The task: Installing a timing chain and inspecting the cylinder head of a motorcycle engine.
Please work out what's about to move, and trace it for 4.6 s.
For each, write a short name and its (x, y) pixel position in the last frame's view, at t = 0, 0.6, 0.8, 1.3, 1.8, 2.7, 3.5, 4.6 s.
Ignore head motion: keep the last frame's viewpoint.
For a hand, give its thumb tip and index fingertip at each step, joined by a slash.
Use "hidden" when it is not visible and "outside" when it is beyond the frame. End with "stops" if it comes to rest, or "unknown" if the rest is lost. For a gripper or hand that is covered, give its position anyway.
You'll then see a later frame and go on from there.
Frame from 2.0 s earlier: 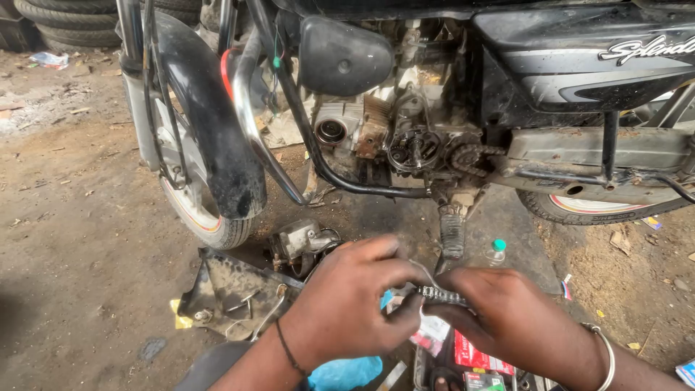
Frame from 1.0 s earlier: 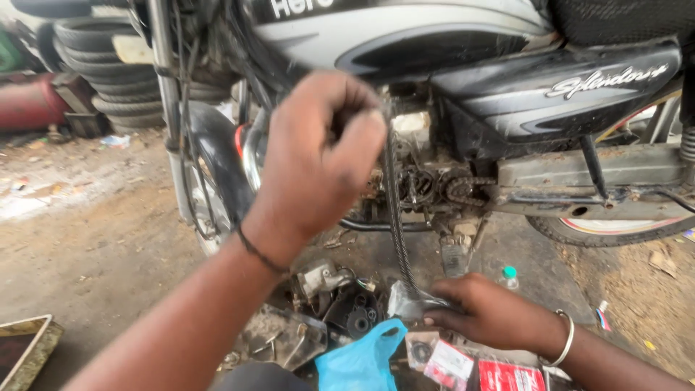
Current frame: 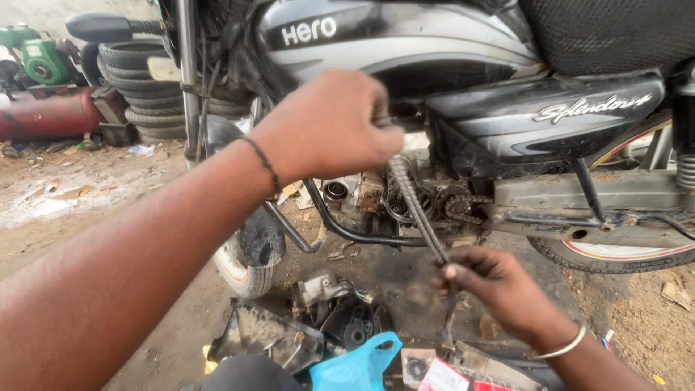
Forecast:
metal timing chain: (420, 217) (397, 259) (388, 237) (387, 232) (401, 236) (403, 259) (379, 287) (372, 264)
left hand: (380, 131)/(364, 147) (330, 218)/(334, 225) (303, 211)/(314, 213) (310, 222)/(306, 216) (331, 258)/(321, 246) (379, 277)/(390, 254) (356, 302)/(359, 292) (316, 271)/(327, 253)
right hand: (448, 273)/(434, 270) (483, 256)/(475, 256) (491, 242)/(484, 240) (482, 241)/(475, 232) (480, 239)/(480, 220) (442, 268)/(438, 251) (384, 303)/(376, 282) (432, 279)/(416, 256)

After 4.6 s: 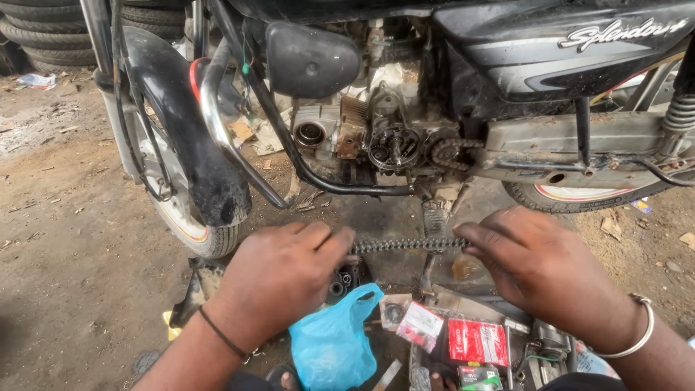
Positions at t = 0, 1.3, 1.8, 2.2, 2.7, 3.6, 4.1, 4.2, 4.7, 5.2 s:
left hand: (331, 256)/(343, 232) (358, 270)/(360, 244) (336, 267)/(356, 228) (327, 264)/(348, 222) (345, 261)/(352, 223) (337, 276)/(359, 242) (347, 268)/(355, 238) (346, 268)/(356, 237) (370, 274)/(372, 246) (392, 272)/(384, 249)
right hand: (477, 259)/(460, 232) (489, 268)/(458, 241) (494, 257)/(472, 228) (486, 254)/(469, 223) (477, 253)/(463, 221) (469, 263)/(447, 238) (467, 263)/(448, 238) (467, 263)/(449, 238) (443, 273)/(429, 245) (422, 273)/(417, 249)

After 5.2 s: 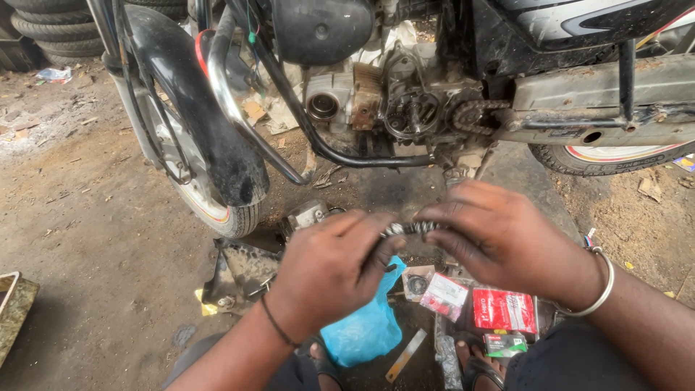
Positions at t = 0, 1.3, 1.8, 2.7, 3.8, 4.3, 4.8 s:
metal timing chain: (410, 228) (420, 179) (417, 199) (411, 206) (418, 218) (417, 184) (411, 181)
left hand: (399, 243)/(390, 220) (365, 209)/(345, 180) (362, 220)/(346, 189) (358, 229)/(343, 208) (358, 243)/(353, 217) (374, 214)/(359, 190) (346, 157)/(362, 188)
right hand: (431, 243)/(425, 218) (488, 179)/(500, 156) (490, 204)/(492, 180) (487, 209)/(483, 189) (492, 215)/(483, 195) (485, 190)/(490, 163) (493, 181)/(483, 201)

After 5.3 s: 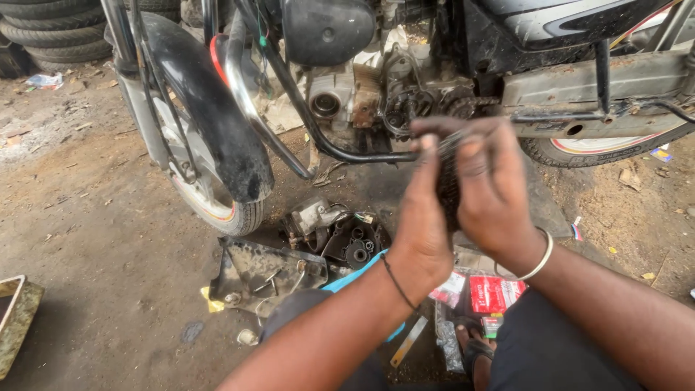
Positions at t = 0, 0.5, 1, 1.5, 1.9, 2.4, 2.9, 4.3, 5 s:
metal timing chain: (448, 179) (446, 184) (424, 200) (436, 231) (379, 283) (352, 214) (181, 175) (302, 118) (291, 105)
left hand: (421, 142)/(463, 143) (418, 153)/(461, 149) (414, 168)/(426, 159) (409, 260)/(409, 225) (412, 309)/(414, 299) (342, 229)/(337, 218) (186, 180)/(178, 182) (280, 118)/(293, 123) (264, 105)/(260, 104)
right hand: (470, 139)/(455, 140) (451, 142)/(458, 137) (438, 164)/(435, 155) (444, 186)/(442, 184) (421, 291)/(378, 279) (386, 217)/(385, 199) (358, 219)/(352, 202) (313, 125)/(313, 113) (304, 110)/(311, 106)

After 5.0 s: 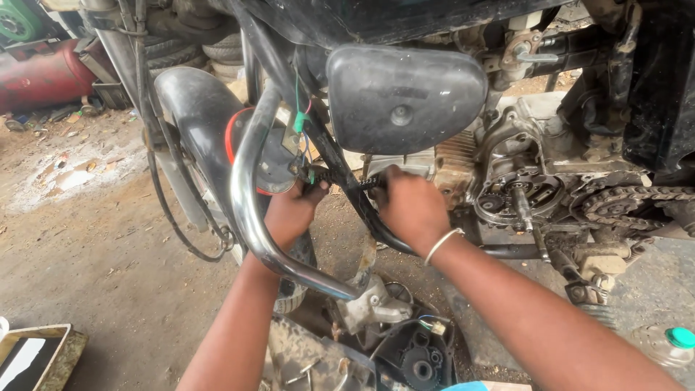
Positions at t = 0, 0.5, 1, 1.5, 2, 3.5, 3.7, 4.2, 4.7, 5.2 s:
metal timing chain: (364, 185) (377, 190) (384, 192) (388, 192) (396, 191) (390, 189) (389, 188) (388, 196) stops
left hand: (326, 184)/(322, 180) (365, 201)/(364, 187) (367, 210)/(373, 191) (369, 219)/(382, 194) (359, 217)/(378, 194) (357, 200)/(360, 185) (367, 205)/(370, 192) (364, 210)/(365, 192) (370, 213)/(372, 195) (373, 214)/(379, 198)
right hand: (383, 194)/(393, 187) (409, 201)/(402, 186) (415, 205)/(405, 190) (423, 214)/(406, 197) (423, 226)/(407, 195) (422, 235)/(400, 215) (418, 216)/(403, 197) (430, 241)/(397, 215) (431, 230)/(409, 207) (419, 224)/(399, 195)

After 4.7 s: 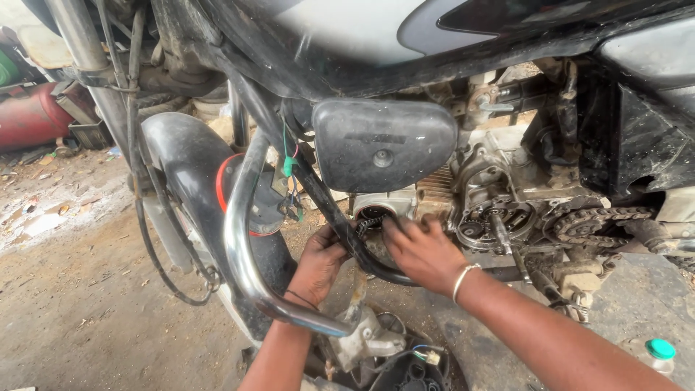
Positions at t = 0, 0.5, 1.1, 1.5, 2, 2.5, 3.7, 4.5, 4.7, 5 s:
left hand: (351, 243)/(353, 224) (353, 243)/(359, 227) (346, 242)/(352, 232) (338, 235)/(343, 226) (340, 242)/(355, 235) (334, 230)/(364, 231) (367, 230)/(347, 215) (365, 222)/(339, 198) (360, 218)/(342, 210) (359, 222)/(350, 224)
right hand: (411, 255)/(388, 234) (399, 251)/(378, 223) (372, 253)/(382, 211) (357, 264)/(375, 210) (368, 248)/(381, 217) (374, 256)/(382, 219) (381, 270)/(375, 212) (358, 258)/(373, 217) (371, 252)/(371, 219) (363, 242)/(361, 227)

